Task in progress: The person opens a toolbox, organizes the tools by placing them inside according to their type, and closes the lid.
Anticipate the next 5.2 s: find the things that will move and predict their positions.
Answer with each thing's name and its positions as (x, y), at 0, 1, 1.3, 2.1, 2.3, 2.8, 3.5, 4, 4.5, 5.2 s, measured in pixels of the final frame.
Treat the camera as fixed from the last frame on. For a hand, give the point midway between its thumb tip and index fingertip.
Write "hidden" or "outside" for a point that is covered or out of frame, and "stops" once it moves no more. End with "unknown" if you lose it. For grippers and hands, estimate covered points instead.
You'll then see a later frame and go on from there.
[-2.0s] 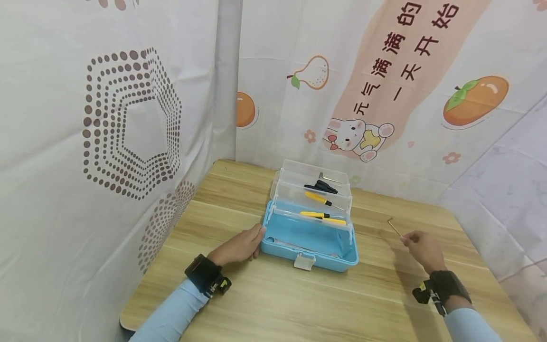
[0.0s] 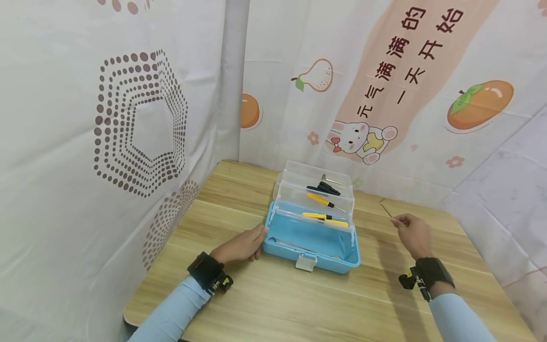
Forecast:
small metal hex key: (386, 210) (371, 205) (369, 204) (365, 195) (359, 195) (353, 189) (341, 182) (331, 176) (321, 172) (312, 170)
right hand: (400, 221) (386, 215) (384, 214) (379, 206) (376, 204) (370, 199) (362, 192) (357, 186) (350, 183) (339, 180)

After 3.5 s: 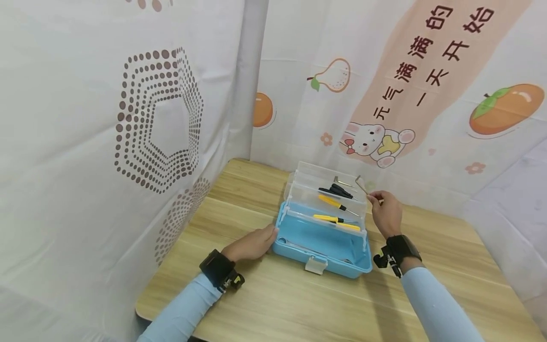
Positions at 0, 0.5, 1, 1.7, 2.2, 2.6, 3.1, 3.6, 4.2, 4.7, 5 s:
small metal hex key: (362, 187) (351, 181) (342, 177) (332, 174) (329, 177) (337, 181) stops
right hand: (376, 196) (371, 190) (364, 186) (353, 183) (352, 183) (350, 183) (365, 183) (371, 214) (366, 217) (371, 216) (374, 215)

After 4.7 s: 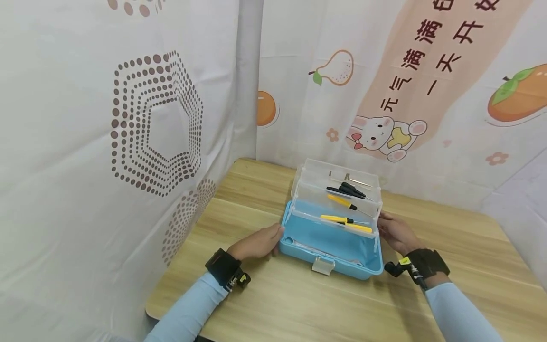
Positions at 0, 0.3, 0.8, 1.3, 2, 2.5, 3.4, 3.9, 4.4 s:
left hand: (288, 237) (288, 237) (288, 236) (288, 235) (287, 223) (301, 229) stops
right hand: (381, 213) (384, 212) (392, 211) (393, 227) (393, 243) (387, 284) (338, 276) (334, 249) (330, 250)

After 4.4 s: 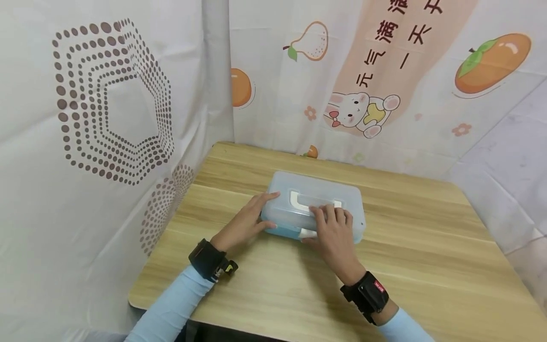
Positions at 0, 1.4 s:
blue toolbox with clear lid: (313, 210) (365, 196)
left hand: (281, 211) (334, 205)
right hand: (312, 228) (402, 203)

